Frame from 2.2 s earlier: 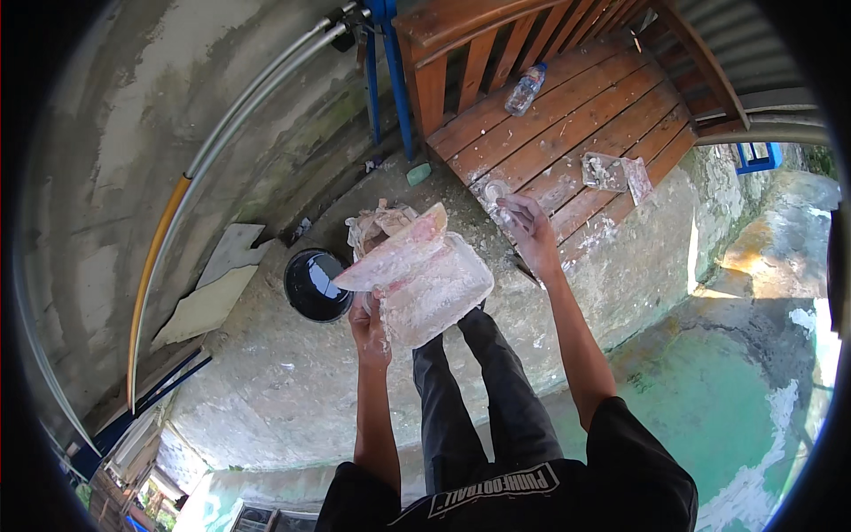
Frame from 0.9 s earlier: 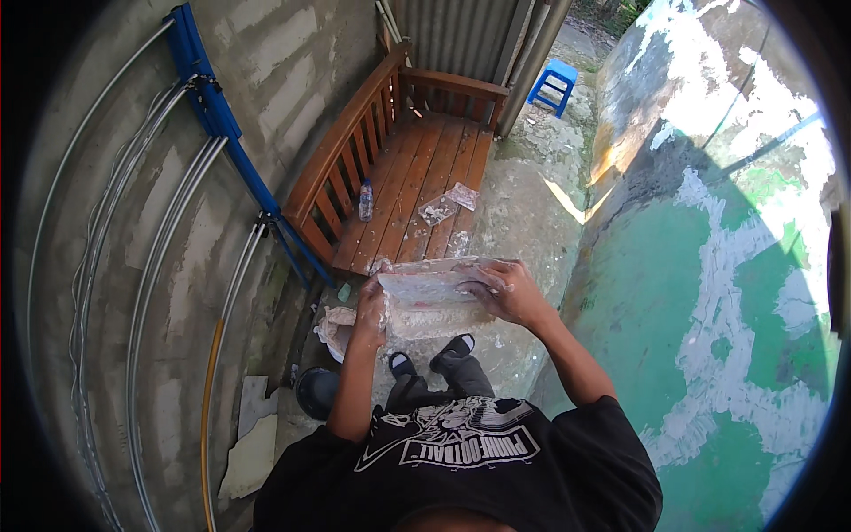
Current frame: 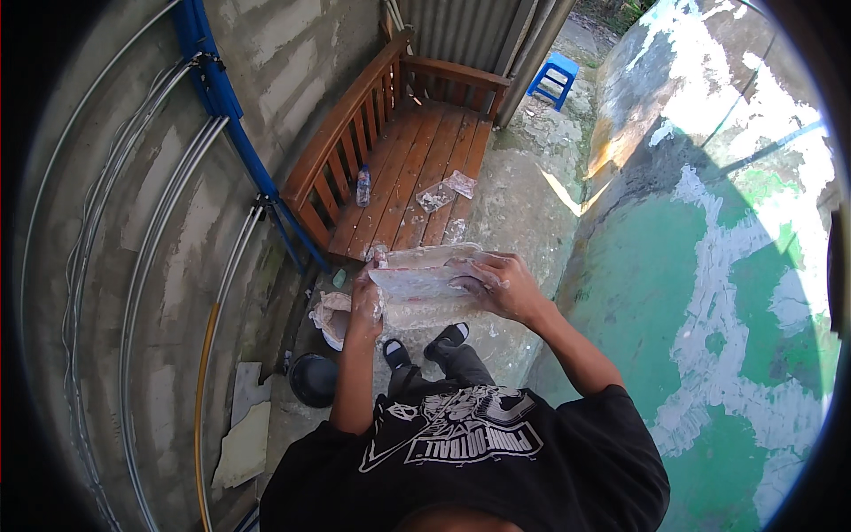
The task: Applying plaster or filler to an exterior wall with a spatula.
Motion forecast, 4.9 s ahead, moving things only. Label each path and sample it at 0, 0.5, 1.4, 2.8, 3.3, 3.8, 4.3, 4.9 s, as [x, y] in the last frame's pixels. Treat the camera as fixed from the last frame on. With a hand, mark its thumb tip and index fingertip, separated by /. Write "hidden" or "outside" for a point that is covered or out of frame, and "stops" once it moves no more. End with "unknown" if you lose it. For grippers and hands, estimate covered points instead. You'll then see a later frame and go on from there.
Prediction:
plastic plaster tray: [431, 289] [425, 288] [439, 286] [536, 250] [530, 261] [503, 267] [486, 270] [459, 280]
wide flat plaster scraper: [422, 282] [419, 276] [434, 267] [551, 244] [544, 224] [509, 227] [486, 232] [463, 264]
left hand: [382, 258]/[395, 258] [375, 260]/[390, 254] [389, 252]/[407, 254] [505, 213]/[513, 219] [498, 215]/[508, 221] [465, 225]/[475, 226] [440, 227]/[457, 230] [403, 237]/[422, 246]
right hand: [465, 285]/[456, 264] [460, 281]/[452, 262] [475, 280]/[467, 260] [583, 254]/[583, 233] [575, 246]/[577, 223] [549, 250]/[545, 224] [534, 250]/[528, 226] [511, 281]/[504, 254]

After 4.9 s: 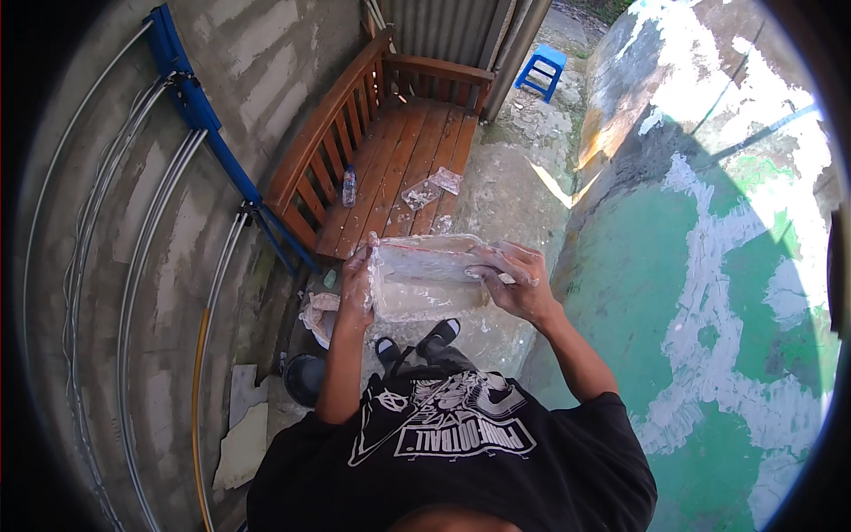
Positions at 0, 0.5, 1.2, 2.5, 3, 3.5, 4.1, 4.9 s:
plastic plaster tray: [429, 281] [408, 293] [385, 296] [389, 300] [378, 301] [377, 302] [364, 304] [352, 321]
wide flat plaster scraper: [428, 265] [400, 258] [376, 303] [374, 270] [369, 299] [360, 273] [343, 282] [305, 289]
left hand: [371, 239]/[392, 247] [356, 255]/[375, 254] [326, 262]/[351, 267] [332, 268]/[351, 269] [320, 270]/[343, 271] [319, 271]/[339, 273] [304, 282]/[325, 276] [306, 313]/[306, 297]
right hand: [479, 280]/[469, 253] [451, 273]/[440, 251] [429, 300]/[411, 283] [426, 277]/[412, 260] [421, 298]/[404, 284] [409, 281]/[398, 264] [395, 279]/[377, 262] [341, 269]/[321, 258]

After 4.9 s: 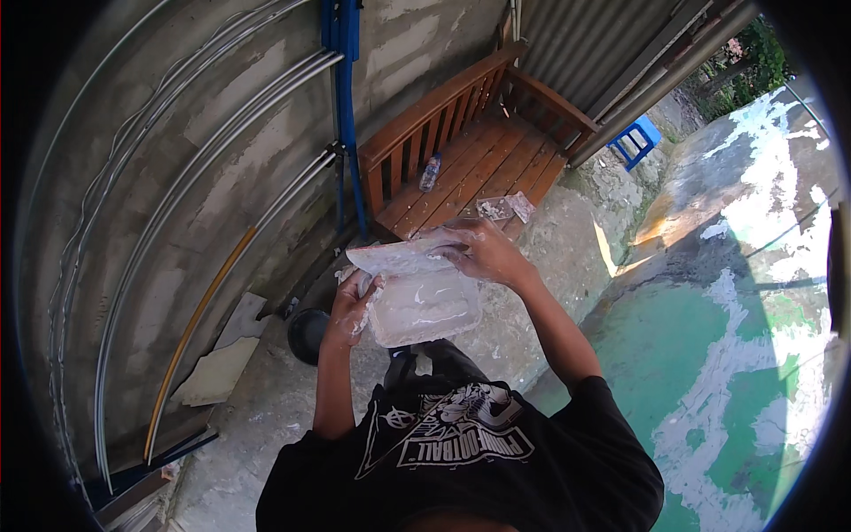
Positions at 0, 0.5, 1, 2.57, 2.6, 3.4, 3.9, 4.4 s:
plastic plaster tray: [423, 305] [399, 292] [355, 279] [364, 281] [364, 282] [363, 286] [359, 288] [330, 312]
wide flat plaster scraper: [402, 257] [366, 254] [320, 275] [341, 281] [341, 281] [340, 284] [335, 287] [303, 315]
clear plastic cup: hidden hidden [430, 240] [368, 269] [369, 261] [363, 259] [375, 254] [367, 283]
left hand: [382, 278]/[383, 262] [348, 285]/[344, 272] [325, 300]/[319, 298] [343, 299]/[340, 297] [342, 300]/[340, 297] [341, 303]/[339, 299] [336, 305]/[335, 302] [319, 329]/[314, 329]
right hand: [446, 254]/[432, 235] [404, 234]/[393, 217] [435, 231]/[442, 224] [379, 289]/[382, 279] [380, 282]/[383, 273] [375, 278]/[377, 271] [390, 258]/[395, 251] [377, 288]/[374, 278]

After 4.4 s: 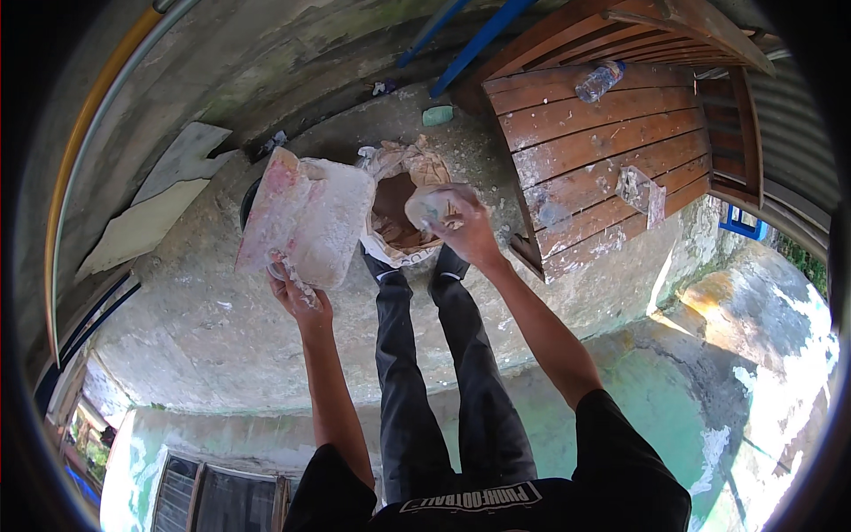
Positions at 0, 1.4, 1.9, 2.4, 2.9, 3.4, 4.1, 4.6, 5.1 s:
plastic plaster tray: [328, 223] [340, 238] [429, 240] [476, 231] [471, 228] [467, 248] [629, 404] [669, 471] [673, 460]
wide flat plaster scraper: [271, 213] [282, 216] [390, 197] [433, 187] [422, 185] [427, 203] [707, 403] [725, 471] [714, 497]
clear plastic cup: [431, 207] [422, 212] [498, 231] [513, 255] [566, 182] [541, 175] [557, 178] stops
left hand: [293, 259]/[286, 245] [285, 270]/[284, 254] [372, 247]/[369, 225] [413, 234]/[407, 213] [404, 240]/[399, 218] [410, 261]/[402, 234] [655, 367]/[643, 340] [731, 448]/[713, 419] [722, 436]/[719, 420]
right hand: [438, 214]/[444, 194] [425, 221]/[430, 199] [480, 271]/[507, 244] [501, 282]/[529, 258] [577, 189]/[580, 177] [545, 176]/[552, 165] [699, 420]/[730, 393] [707, 486]/[727, 470] [701, 503]/[720, 491]

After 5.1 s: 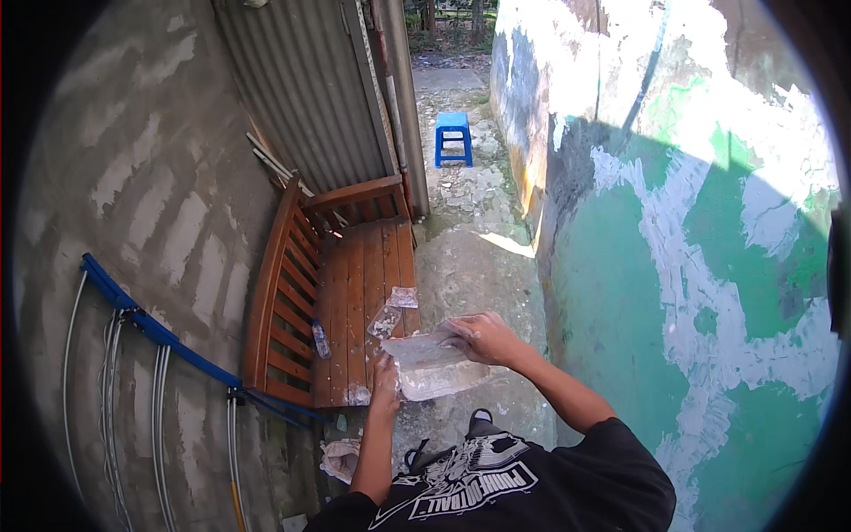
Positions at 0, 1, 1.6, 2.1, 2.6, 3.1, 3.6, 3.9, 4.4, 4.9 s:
plastic plaster tray: [441, 371] [504, 280] [499, 216] [498, 193] [504, 158] [507, 140] [504, 123] [500, 120] [489, 115] [497, 110]
wide flat plaster scraper: [423, 350] [504, 248] [497, 187] [497, 156] [503, 129] [502, 111] [498, 103] [495, 92] [483, 92] [492, 88]
left hand: [397, 350]/[404, 343] [466, 253]/[475, 256] [466, 189]/[475, 196] [468, 170]/[475, 177] [476, 138]/[484, 145] [483, 123]/[488, 128] [481, 108]/[488, 115] [478, 104]/[485, 110] [468, 101]/[475, 108] [477, 95]/[484, 102]
right hand: [452, 346]/[443, 325] [528, 249]/[523, 234] [519, 191]/[515, 176] [511, 158]/[511, 150] [517, 131]/[514, 124] [517, 115]/[512, 106] [512, 105]/[508, 97] [508, 95]/[504, 87] [499, 95]/[492, 86] [505, 92]/[502, 84]

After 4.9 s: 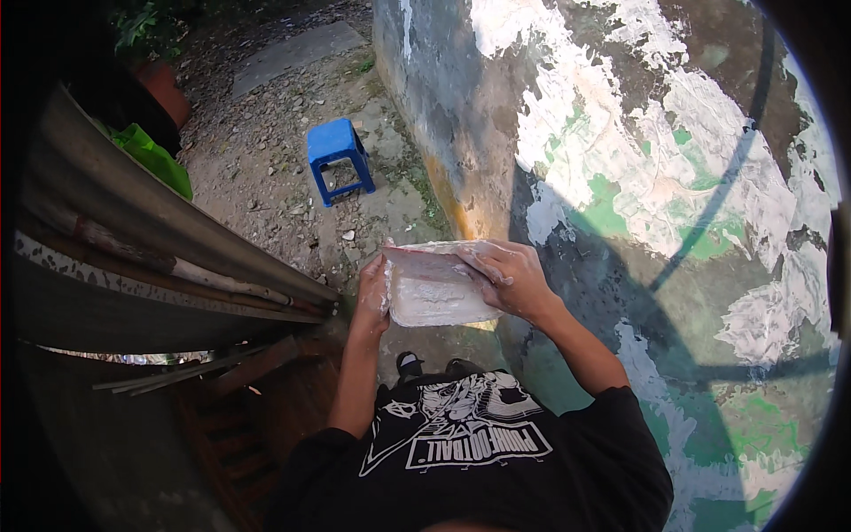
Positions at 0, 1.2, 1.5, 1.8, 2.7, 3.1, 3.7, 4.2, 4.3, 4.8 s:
plastic plaster tray: [443, 286] [448, 295] [447, 302] [444, 307] [447, 312] [439, 312] [424, 300] stops
wide flat plaster scraper: [429, 263] [438, 306] [437, 292] [433, 290] [432, 287] [428, 290] [416, 316] [411, 299] [408, 307] [409, 277]
left hand: [383, 247]/[404, 254] [392, 257]/[414, 264] [392, 263]/[415, 271] [388, 266]/[410, 271] [390, 270]/[413, 275] [384, 270]/[408, 277] [367, 266]/[392, 272] stops
right hand: [470, 270]/[458, 250] [487, 307]/[470, 285] [480, 297]/[469, 276] [474, 301]/[460, 282] [484, 299]/[465, 283] [480, 305]/[459, 291] [468, 313]/[453, 294] [461, 308]/[438, 290] [458, 312]/[436, 293] [459, 294]/[438, 270]

